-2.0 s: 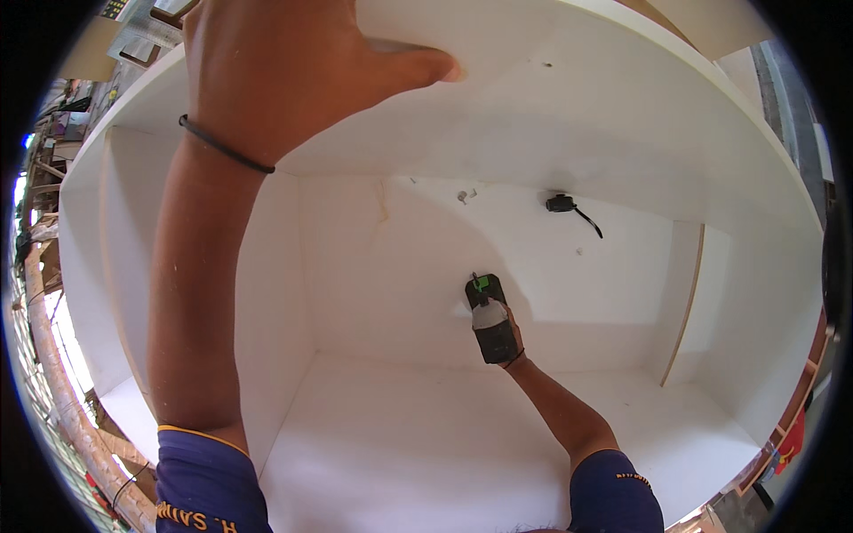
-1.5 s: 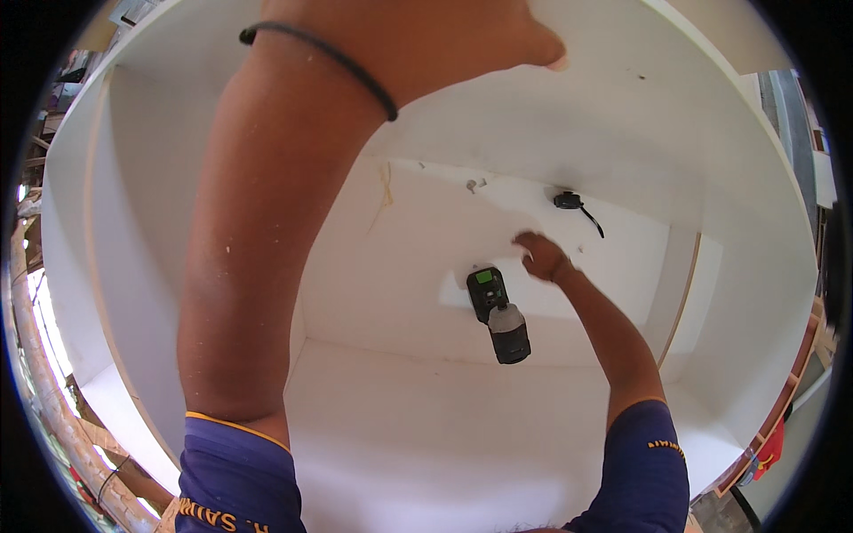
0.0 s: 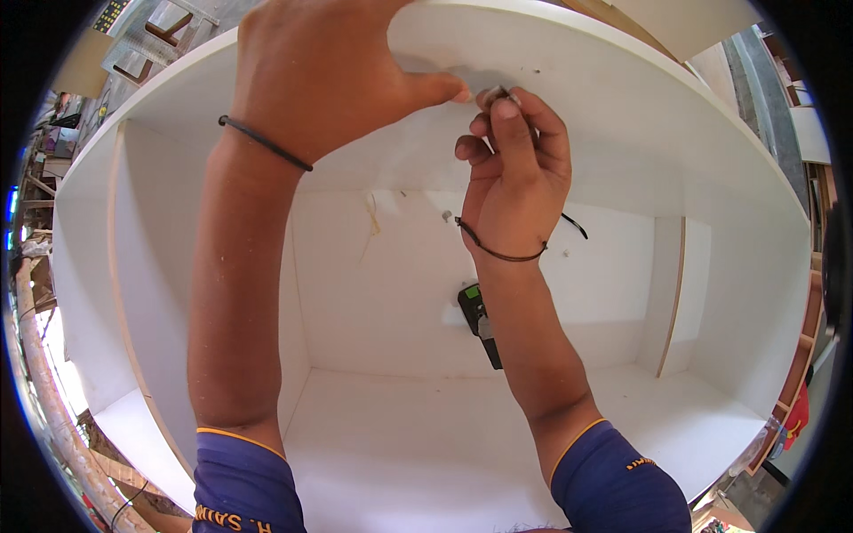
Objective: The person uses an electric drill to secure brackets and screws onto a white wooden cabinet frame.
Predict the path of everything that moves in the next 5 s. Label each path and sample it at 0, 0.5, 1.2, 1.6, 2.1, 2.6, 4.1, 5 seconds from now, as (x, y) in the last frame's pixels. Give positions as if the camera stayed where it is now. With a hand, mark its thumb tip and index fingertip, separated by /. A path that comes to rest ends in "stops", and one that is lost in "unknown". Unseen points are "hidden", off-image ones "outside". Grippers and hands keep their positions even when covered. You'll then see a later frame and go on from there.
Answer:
small metal L-bracket: (498, 93) (503, 66) (486, 63) (489, 62) (480, 61) (475, 65) (491, 57) (489, 58)
left hand: (438, 74)/outside (456, 61)/(403, 9) (457, 49)/(384, 10) (463, 53)/(397, 9) (446, 53)/outside (428, 38)/outside (450, 45)/(392, 13) (467, 54)/(400, 18)
right hand: (506, 104)/(509, 94) (515, 76)/(508, 80) (497, 69)/(492, 78) (507, 72)/(500, 73) (505, 74)/(484, 68) (499, 69)/(488, 74) (498, 81)/(517, 74) (483, 85)/(501, 85)

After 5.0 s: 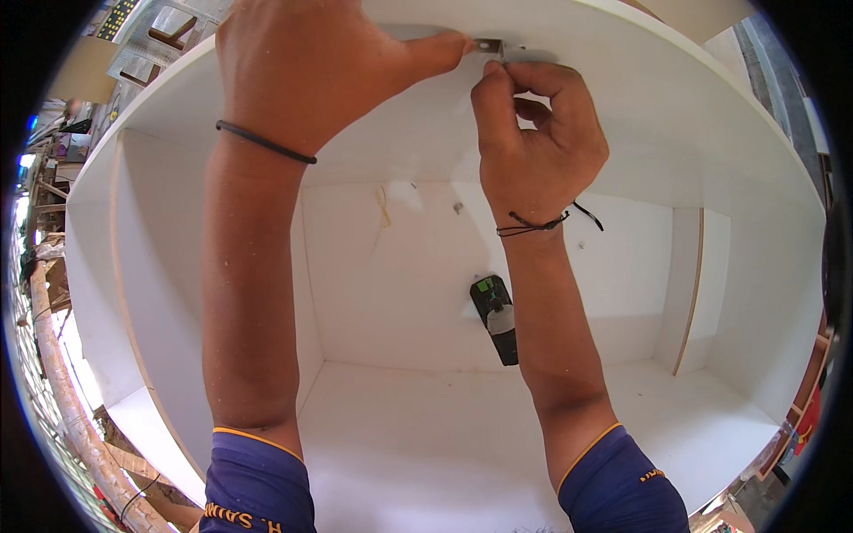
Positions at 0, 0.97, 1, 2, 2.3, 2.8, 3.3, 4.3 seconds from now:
small metal L-bracket: (492, 47) (499, 52) (499, 51) (507, 47) (509, 45) (501, 44) (486, 58) (509, 56)
small silver screw: (458, 213) (458, 213) (458, 213) (458, 213) (458, 213) (458, 213) (458, 213) (494, 230)
left hand: (466, 44)/(392, 11) (464, 46)/(390, 11) (471, 47)/(395, 11) (452, 35)/(385, 8) (457, 31)/(389, 3) (468, 37)/outside (452, 60)/outside (453, 43)/outside
right hand: (488, 75)/(506, 75) (492, 77)/(514, 79) (493, 77)/(514, 79) (508, 75)/(522, 72) (515, 74)/(523, 70) (505, 226)/(502, 221) (491, 235)/(470, 217) (500, 225)/(493, 229)

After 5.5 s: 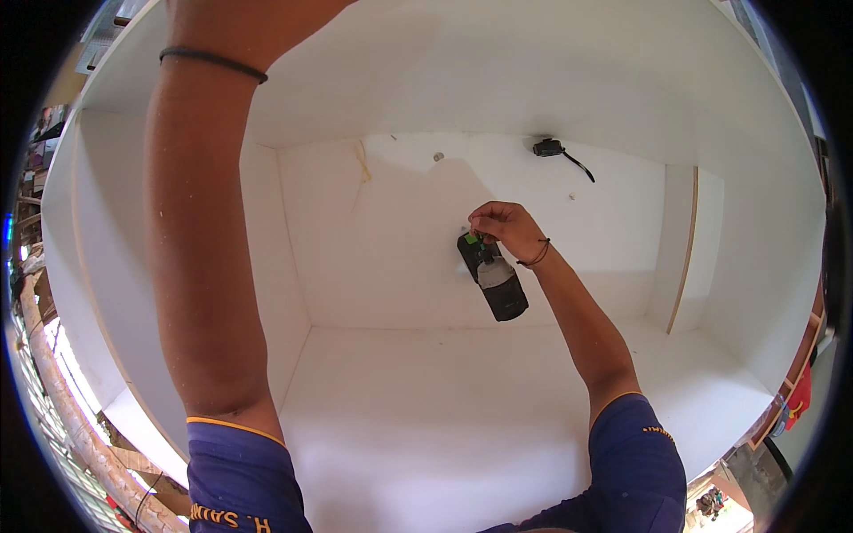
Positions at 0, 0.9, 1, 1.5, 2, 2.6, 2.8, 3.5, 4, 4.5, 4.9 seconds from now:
black and grey cordless drill: (494, 276) (494, 276) (494, 276) (494, 276) (494, 276) (494, 276) (494, 276) (494, 276) (494, 276) (489, 270) (511, 252)
small silver screw: (471, 221) (474, 231) (474, 231) (474, 231) (474, 231) (474, 231) (474, 231) (474, 231) (474, 231) (464, 214) (495, 85)
right hand: (474, 221)/(471, 223) (544, 32)/(492, 41) outside/(490, 2) outside outside/(509, 4) outside outside outside (542, 246)/(535, 216) (499, 257)/(481, 246) (530, 228)/(498, 199)

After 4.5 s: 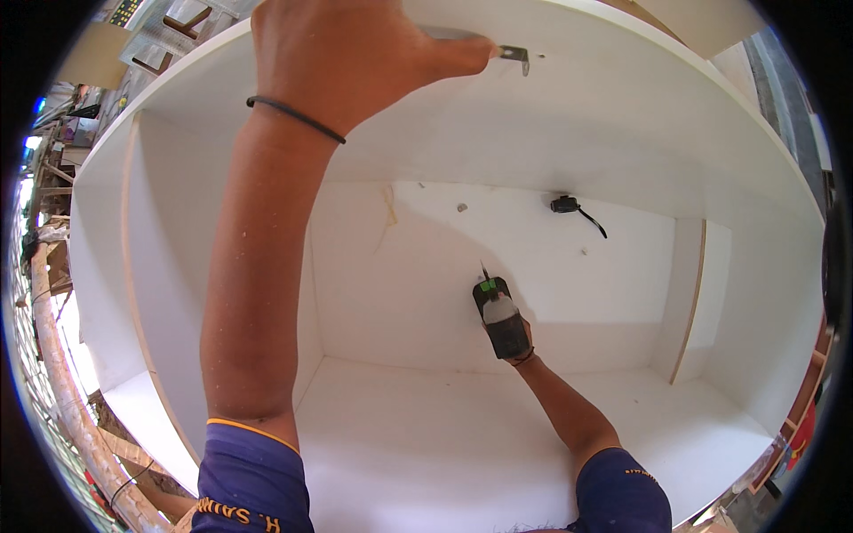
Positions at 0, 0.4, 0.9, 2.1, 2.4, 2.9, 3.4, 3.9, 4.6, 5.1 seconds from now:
black and grey cordless drill: (501, 317) (526, 298) (519, 259) (520, 244) (518, 245) (520, 246) (526, 245) (531, 240) (532, 228) (532, 220)
small metal L-bracket: (516, 55) (524, 58) (527, 59) (526, 59) (526, 58) (526, 59) (531, 60) stops
small silver screw: (482, 264) (512, 173) (516, 73) (519, 69) (519, 69) (518, 69) (525, 68) (530, 67) (529, 61) (527, 58)
left hand: (469, 46)/(404, 6) (481, 45)/(417, 6) (486, 46)/(426, 6) (485, 45)/(421, 7) (484, 45)/(422, 5) (486, 47)/(426, 7) stops
right hand: (512, 307)/(496, 295) (541, 279)/(514, 252) (533, 239)/(502, 206) (523, 235)/(501, 198) (532, 235)/(502, 193) (520, 236)/(488, 209) (525, 244)/(501, 200) (493, 242)/(507, 199) (527, 231)/(513, 182) (515, 225)/(518, 176)

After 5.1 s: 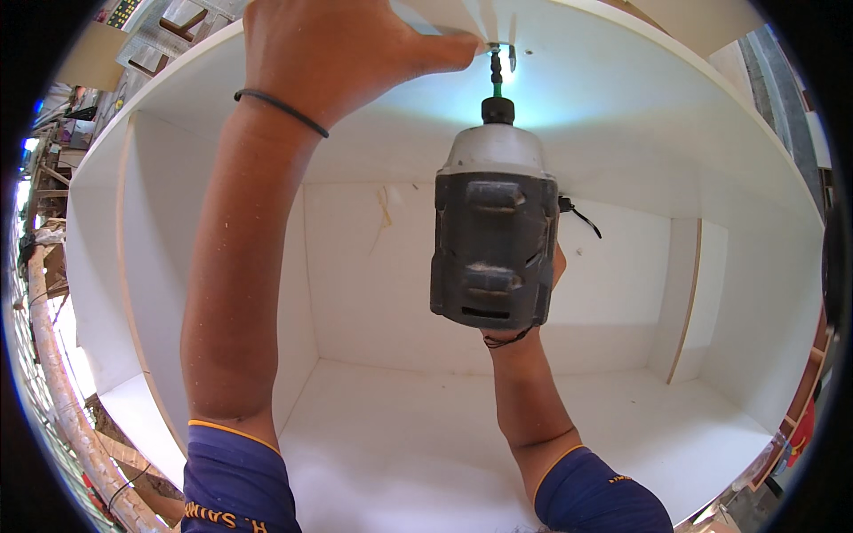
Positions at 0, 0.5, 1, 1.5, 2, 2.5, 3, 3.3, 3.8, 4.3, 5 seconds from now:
black and grey cordless drill: (494, 217) (500, 214) (492, 212) (489, 208) (492, 255) (479, 261) (482, 261) (477, 263) (482, 287) (483, 283) (481, 270)
small metal L-bracket: (505, 51) (510, 53) (504, 53) (509, 47) (535, 43) stops
left hand: (460, 41)/(397, 6) (464, 42)/(399, 7) (457, 44)/(395, 7) (449, 40)/(392, 8) (462, 71)/outside (506, 76)/outside (504, 74)/outside (511, 71)/outside (502, 66)/outside (522, 45)/outside (508, 47)/outside
right hand: (494, 225)/(499, 175) (478, 227)/(503, 173) (464, 225)/(509, 164) (466, 225)/(498, 167) (497, 249)/(495, 218) (460, 276)/(472, 250) (462, 274)/(474, 248) (458, 276)/(470, 250) (467, 291)/(472, 269) (462, 289)/(469, 274) (457, 282)/(468, 262)

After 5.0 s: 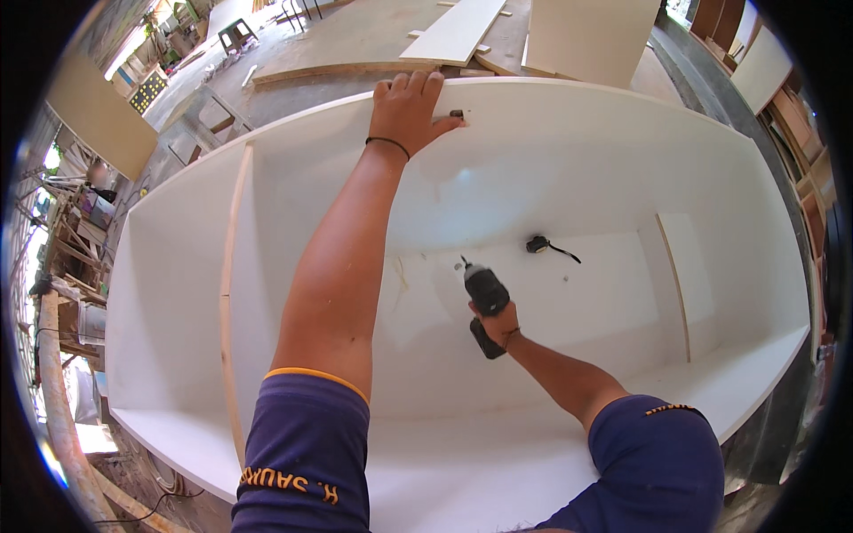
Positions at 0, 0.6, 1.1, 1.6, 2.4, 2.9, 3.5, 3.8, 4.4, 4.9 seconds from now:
black and grey cordless drill: (485, 296) (500, 185) (487, 185) (483, 174) stops
right hand: (468, 308)/(474, 294) (472, 201)/(482, 183) (461, 202)/(488, 161) (465, 197)/(493, 161) stops

